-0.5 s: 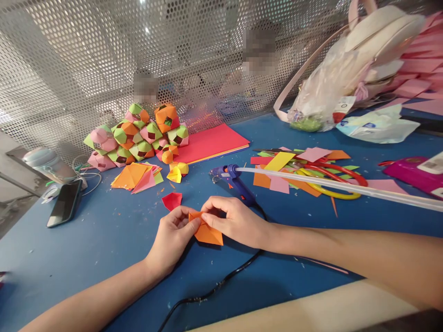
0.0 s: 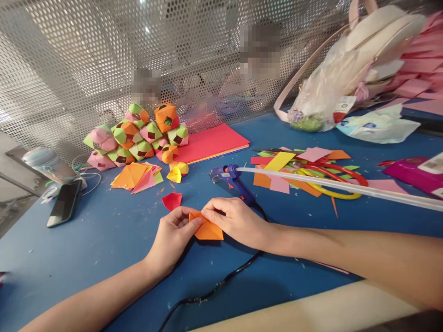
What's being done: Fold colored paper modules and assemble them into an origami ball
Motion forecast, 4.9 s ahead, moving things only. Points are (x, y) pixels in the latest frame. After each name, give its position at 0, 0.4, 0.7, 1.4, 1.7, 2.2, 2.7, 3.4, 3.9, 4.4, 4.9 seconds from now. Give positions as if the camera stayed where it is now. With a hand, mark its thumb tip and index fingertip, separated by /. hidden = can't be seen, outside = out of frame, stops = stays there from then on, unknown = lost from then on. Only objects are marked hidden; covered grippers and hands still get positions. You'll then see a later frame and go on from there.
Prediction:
orange folded paper module: (207, 228) (206, 227) (205, 226) (207, 230) (207, 230) (207, 228) (208, 229) (205, 226) (191, 218) (191, 223) (194, 223)
left hand: (203, 218)/(201, 217) (201, 216)/(200, 216) (201, 216)/(198, 219) (198, 215)/(203, 218) (197, 216)/(199, 216) (198, 217)/(197, 221) (201, 218)/(203, 221) (203, 221)/(193, 224) (195, 213)/(186, 212) (190, 210)/(192, 216) (191, 212)/(191, 219)
right hand: (205, 212)/(207, 222) (206, 213)/(208, 222) (206, 211)/(208, 222) (207, 216)/(209, 222) (208, 216)/(209, 223) (206, 216)/(206, 222) (206, 214)/(202, 222) (205, 215)/(202, 217) (196, 210)/(199, 212) (198, 214)/(193, 220) (197, 213)/(190, 212)

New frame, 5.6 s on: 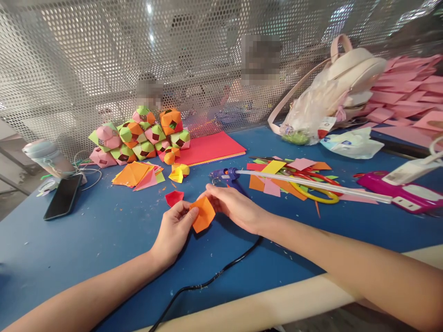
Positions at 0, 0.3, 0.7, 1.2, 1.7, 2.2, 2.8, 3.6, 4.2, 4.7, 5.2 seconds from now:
left hand: (199, 209)/(199, 214) (200, 209)/(202, 213) (197, 208)/(199, 214) (199, 208)/(199, 215) (197, 207)/(198, 213) (194, 206)/(200, 211) (196, 208)/(199, 214) (196, 208)/(199, 210) (197, 207)/(201, 207) (196, 206)/(202, 201) (197, 206)/(202, 205)
right hand: (204, 192)/(200, 204) (198, 207)/(200, 208) (200, 210)/(201, 211) (204, 211)/(197, 213) (200, 210)/(197, 208) (202, 207)/(200, 211) (204, 207)/(202, 213) (205, 208)/(203, 214) (204, 207)/(202, 207) (205, 203)/(206, 210) (204, 205)/(206, 211)

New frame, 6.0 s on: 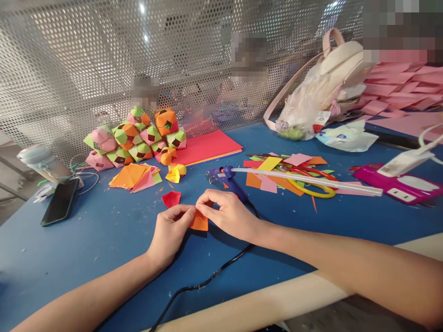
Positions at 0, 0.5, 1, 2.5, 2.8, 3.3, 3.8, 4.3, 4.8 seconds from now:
orange folded paper module: (199, 220) (200, 218) (201, 217) (202, 223) (202, 206) (201, 203) (197, 204) (198, 199) (189, 200)
red folded paper module: (171, 198) (171, 198) (171, 198) (171, 198) (171, 198) (173, 201) (189, 215) stops
left hand: (196, 210)/(201, 210) (198, 211)/(199, 214) (195, 210)/(201, 207) (201, 216)/(195, 220) (173, 193)/(172, 191) (171, 197)/(170, 199) (191, 206)/(185, 207) (190, 206)/(185, 209) (186, 206)/(180, 212)
right hand: (201, 204)/(201, 212) (199, 206)/(199, 211) (200, 205)/(197, 209) (199, 213)/(198, 220) (204, 200)/(201, 204) (204, 196)/(203, 202) (200, 196)/(203, 201) (206, 192)/(204, 198) (197, 202)/(198, 203)

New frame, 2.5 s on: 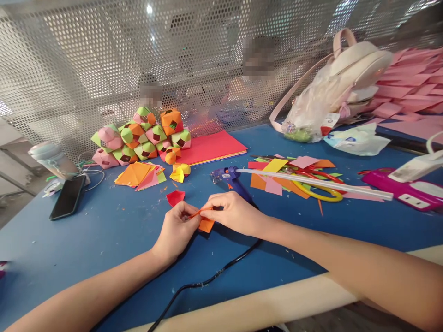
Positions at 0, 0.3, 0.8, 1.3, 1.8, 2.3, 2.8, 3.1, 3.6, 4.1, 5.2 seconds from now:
orange folded paper module: (206, 221) (206, 205) (205, 202) (201, 203) (202, 198) (194, 198) (187, 197) (185, 198) hidden hidden hidden
red folded paper module: (175, 197) (175, 197) (177, 199) (193, 213) (194, 210) (193, 212) (194, 210) (192, 210) (197, 212) (195, 212) (201, 213)
left hand: (204, 215)/(198, 219) (177, 191)/(176, 189) (175, 195)/(174, 197) (194, 205)/(189, 205) (194, 204)/(189, 207) (190, 204)/(184, 210) (191, 202)/(181, 209) (191, 202)/(179, 200) (196, 207)/(194, 203) (194, 206)/(193, 203) (200, 210)/(196, 207)
right hand: (203, 212)/(202, 219) (208, 199)/(205, 203) (208, 196)/(207, 201) (205, 195)/(207, 200) (211, 191)/(208, 197) (201, 201)/(202, 202) (195, 208)/(197, 207) (200, 207)/(197, 206) (202, 201)/(203, 208) (203, 205)/(211, 211) (202, 205)/(205, 209)

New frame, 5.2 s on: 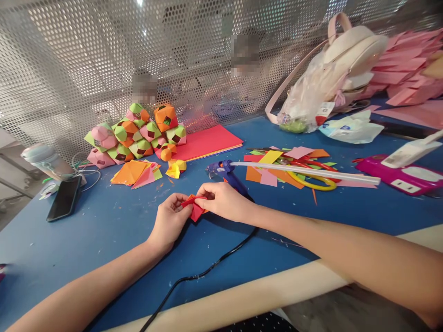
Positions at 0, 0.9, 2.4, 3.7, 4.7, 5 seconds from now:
orange folded paper module: hidden hidden hidden (187, 197) (200, 203) (201, 204)
right hand: (197, 201)/(200, 204) (197, 204)/(203, 209) (197, 202)/(199, 204) (199, 201)/(202, 205) (234, 194)/(249, 202) (203, 207)/(208, 215)

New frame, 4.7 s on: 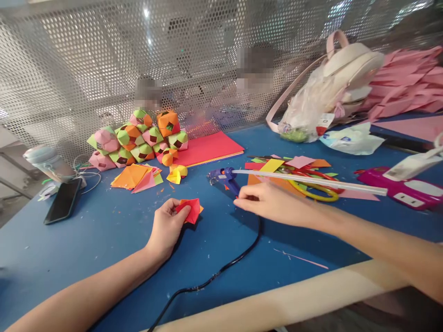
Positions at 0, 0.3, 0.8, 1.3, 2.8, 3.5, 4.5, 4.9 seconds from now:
red folded paper module: (191, 210) (193, 213) (195, 216) (200, 218) (200, 220) (199, 220) (194, 214) (187, 208)
left hand: (192, 205)/(188, 208) (194, 208)/(190, 212) (194, 210)/(191, 214) (196, 217)/(199, 217) (197, 216)/(200, 214) (197, 217)/(195, 216) (194, 212)/(190, 213) (189, 207)/(184, 208)
right hand: (235, 202)/(251, 211) (204, 214)/(209, 222) (206, 202)/(207, 212) (204, 215)/(209, 221) (203, 213)/(206, 216) (203, 214)/(204, 218) (201, 212)/(196, 202) (226, 212)/(224, 214)

